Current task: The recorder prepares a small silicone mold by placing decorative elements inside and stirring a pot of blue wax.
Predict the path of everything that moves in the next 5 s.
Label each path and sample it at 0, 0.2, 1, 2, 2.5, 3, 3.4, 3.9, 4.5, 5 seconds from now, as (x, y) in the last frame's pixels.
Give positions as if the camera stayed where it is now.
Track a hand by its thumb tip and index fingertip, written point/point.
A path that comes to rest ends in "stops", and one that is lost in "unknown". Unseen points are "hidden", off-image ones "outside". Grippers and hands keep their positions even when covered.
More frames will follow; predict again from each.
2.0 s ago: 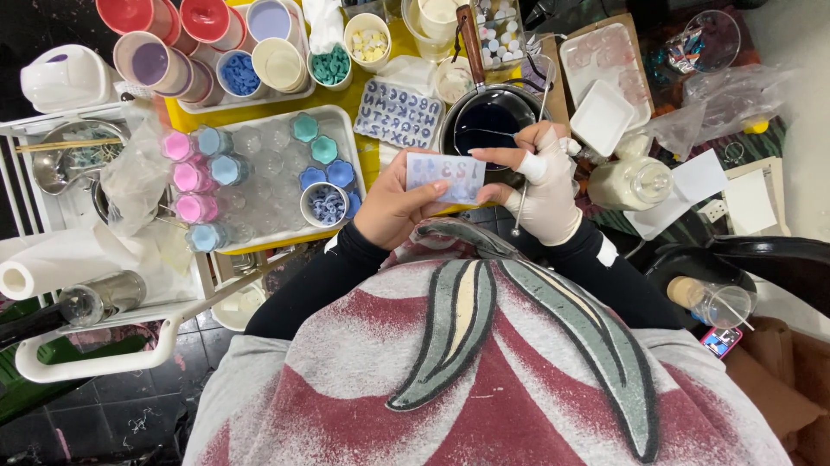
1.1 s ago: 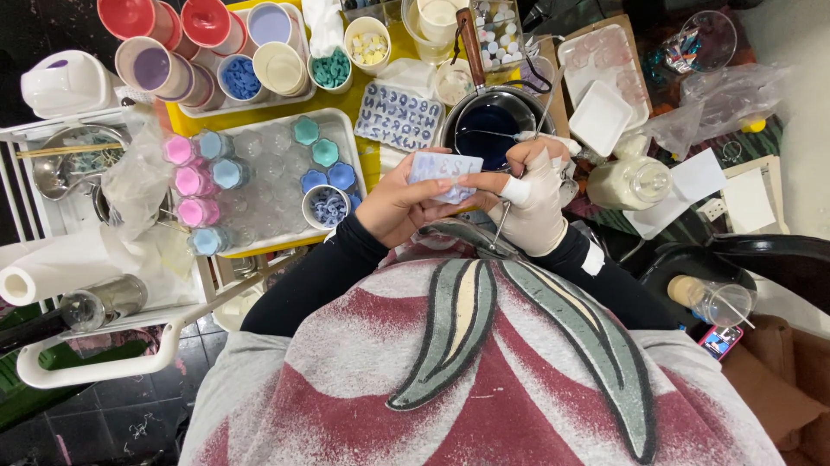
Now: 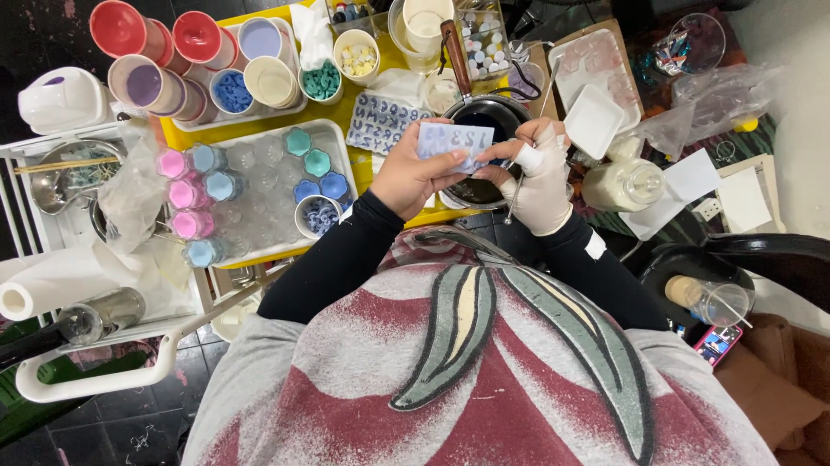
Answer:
small translucent silicone number mold: (455, 146) (455, 144) (456, 143) (416, 145) (440, 145) (452, 153) (452, 157) (450, 151) (376, 172) hidden
left hand: (457, 153)/(447, 123) (457, 152)/(446, 123) (453, 150)/(449, 120) (428, 153)/(399, 117) (445, 160)/(423, 120) (448, 156)/(441, 128) (444, 155)/(443, 130) (445, 151)/(438, 129) (393, 176)/(385, 134) (395, 191)/(400, 172)
right hand: (472, 175)/(482, 155) (472, 175)/(485, 154) (475, 165)/(482, 149) (470, 161)/(478, 154) (465, 175)/(476, 142) (468, 180)/(468, 146) (464, 183)/(464, 160) (464, 178)/(473, 161) (482, 170)/(494, 160) (480, 175)/(485, 165)

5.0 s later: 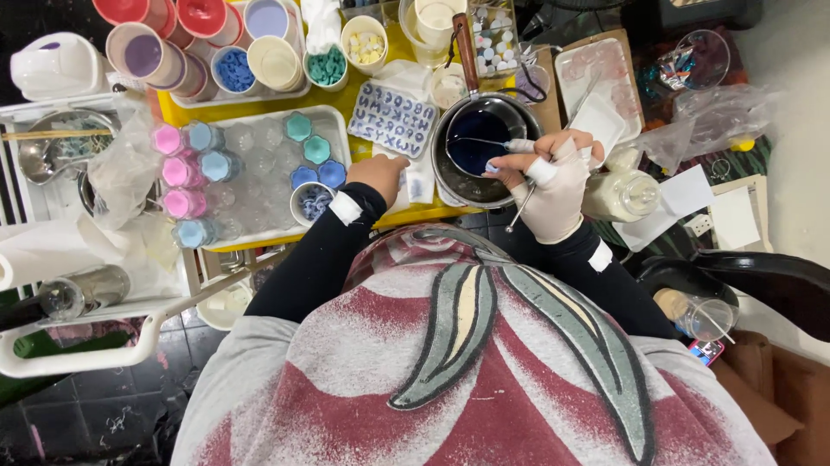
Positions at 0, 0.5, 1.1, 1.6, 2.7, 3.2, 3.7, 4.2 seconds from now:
long metal stirring rod with ball end: (552, 153) (553, 156) (541, 152) (542, 156) (538, 159) (544, 149) (540, 143) (536, 157)
tiny light blue wax piece: (492, 168) (483, 171) (479, 172) (481, 175) (490, 169) (486, 163) (476, 163) (491, 183)
left hand: (399, 185)/(406, 166) (416, 175)/(408, 173) (475, 177)/(481, 174) (476, 184)/(473, 180) (484, 172)/(486, 173) (479, 167)/(481, 168) (470, 167)/(470, 171) (483, 184)/(480, 183)
right hand: (490, 173)/(497, 163) (486, 178)/(489, 170) (484, 179)/(487, 161) (492, 178)/(493, 161) (490, 174)/(494, 166) (504, 158)/(500, 155) (493, 162)/(498, 152) (485, 199)/(486, 171)

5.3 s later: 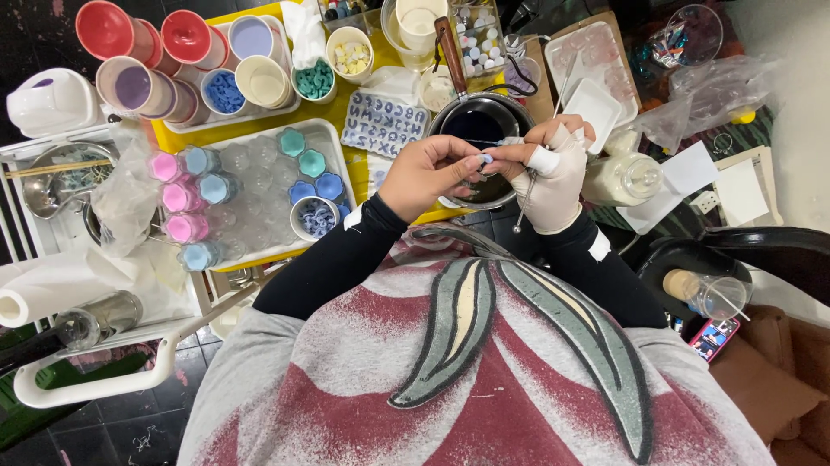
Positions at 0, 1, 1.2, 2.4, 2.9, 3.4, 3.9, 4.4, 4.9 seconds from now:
long metal stirring rod with ball end: (546, 142) (537, 143) (536, 144) (529, 136) (527, 153) (571, 161) (614, 170) (551, 167) (551, 168)
tiny light blue wax piece: (486, 159) (483, 159) (482, 159) (469, 153) (477, 173) (483, 167) (447, 174) (441, 183) (450, 187)
left hand: (473, 161)/(481, 161) (474, 159)/(478, 162) (474, 159)/(477, 164) (457, 158)/(461, 158) (464, 175)/(470, 178) (468, 174)/(474, 173) (431, 178)/(434, 177) (428, 179)/(436, 175) (440, 181)/(448, 175)
right hand: (483, 171)/(492, 150) (481, 161)/(488, 151) (480, 159)/(489, 151) (478, 159)/(487, 147) (474, 180)/(478, 167) (492, 179)/(509, 158) (587, 167)/(586, 151) (536, 156)/(528, 157) (534, 164)/(538, 162)

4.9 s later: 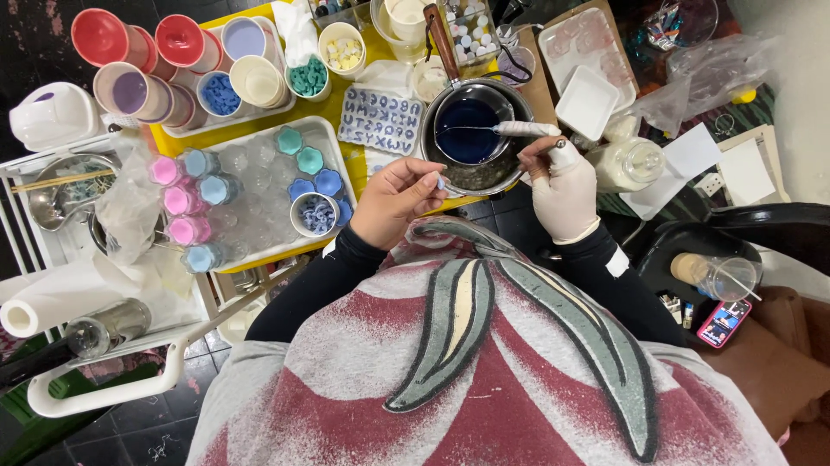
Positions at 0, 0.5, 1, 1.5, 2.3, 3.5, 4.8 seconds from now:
long metal stirring rod with ball end: (541, 158) (537, 164) (597, 171) (598, 161) (574, 131) (545, 111) (536, 119)
tiny light blue wax piece: (441, 183) (448, 185) (453, 180) (455, 183) (482, 206) (480, 223) (473, 232)
left hand: (430, 178)/(438, 171) (437, 181)/(447, 167) (441, 179)/(452, 168) (443, 181)/(452, 170) (469, 190)/(484, 144) (472, 219)/(486, 159) (469, 221)/(481, 167)
right hand: (524, 155)/(528, 153) (527, 157)/(527, 157) (610, 167)/(625, 172) (617, 147)/(632, 148) (641, 79)/(610, 50) (587, 58)/(554, 35) (574, 70)/(543, 52)

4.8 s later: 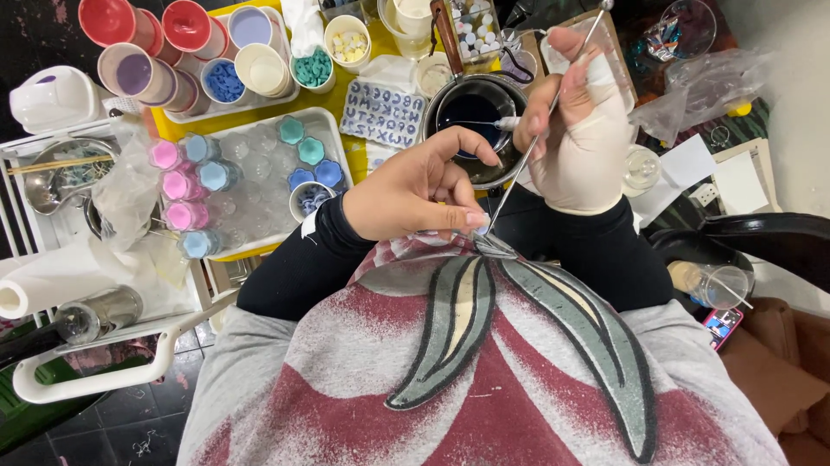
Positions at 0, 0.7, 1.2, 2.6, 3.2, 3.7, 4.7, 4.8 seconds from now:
long metal stirring rod with ball end: (547, 116) (560, 126) (549, 124) (630, 115) (528, 145) (527, 144) (616, 153) (611, 149)
tiny light blue wax piece: (481, 228) (479, 216) (477, 226) (465, 193) (475, 176) (483, 169) (470, 165) (471, 168)
left hand: (478, 217)/(491, 163) (472, 209)/(484, 155) (474, 222)/(490, 165) (459, 198)/(463, 142) (460, 172)/(475, 162) (459, 170)/(474, 159) (454, 164)/(469, 150) (455, 166)/(469, 152)
right hand: (589, 68)/(558, 49) (612, 82)/(583, 59) (595, 76)/(566, 56) (679, 145)/(674, 125) (468, 186)/(485, 150) (480, 171)/(485, 155) (689, 150)/(648, 144) (681, 148)/(640, 143)

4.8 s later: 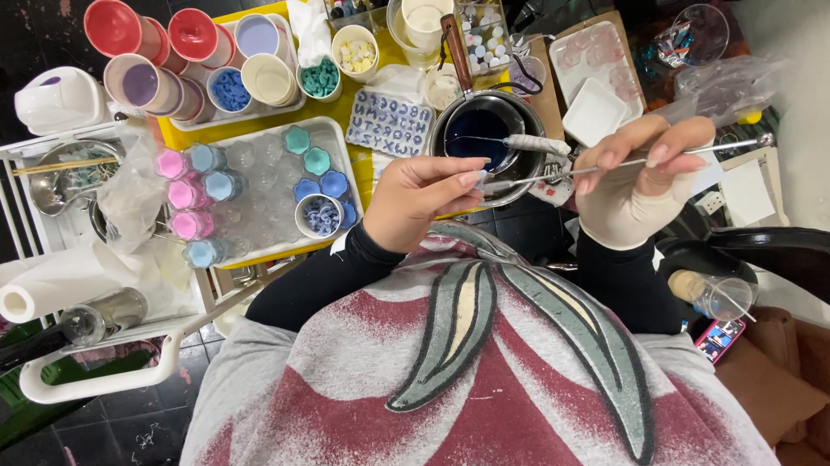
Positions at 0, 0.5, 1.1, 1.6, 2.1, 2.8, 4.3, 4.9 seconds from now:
long metal stirring rod with ball end: (622, 163) (620, 159) (616, 155) (615, 151) (625, 153) (565, 223) (560, 202) (616, 210)
tiny light blue wax piece: (481, 179) (485, 181) (486, 184) (484, 183) (482, 175) (461, 164) (484, 163) (487, 177)
left hand: (466, 176)/(480, 162) (468, 181)/(483, 169) (472, 187)/(485, 170) (472, 186)/(483, 165) (469, 178)/(479, 155) (449, 161)/(451, 146) (472, 163)/(465, 135) (474, 173)/(478, 150)
right hand: (693, 165)/(651, 158) (689, 153)/(644, 150) (673, 151)/(636, 148) (668, 141)/(633, 144) (699, 144)/(654, 145) (564, 234)/(558, 223) (561, 210)/(553, 205) (652, 223)/(631, 208)

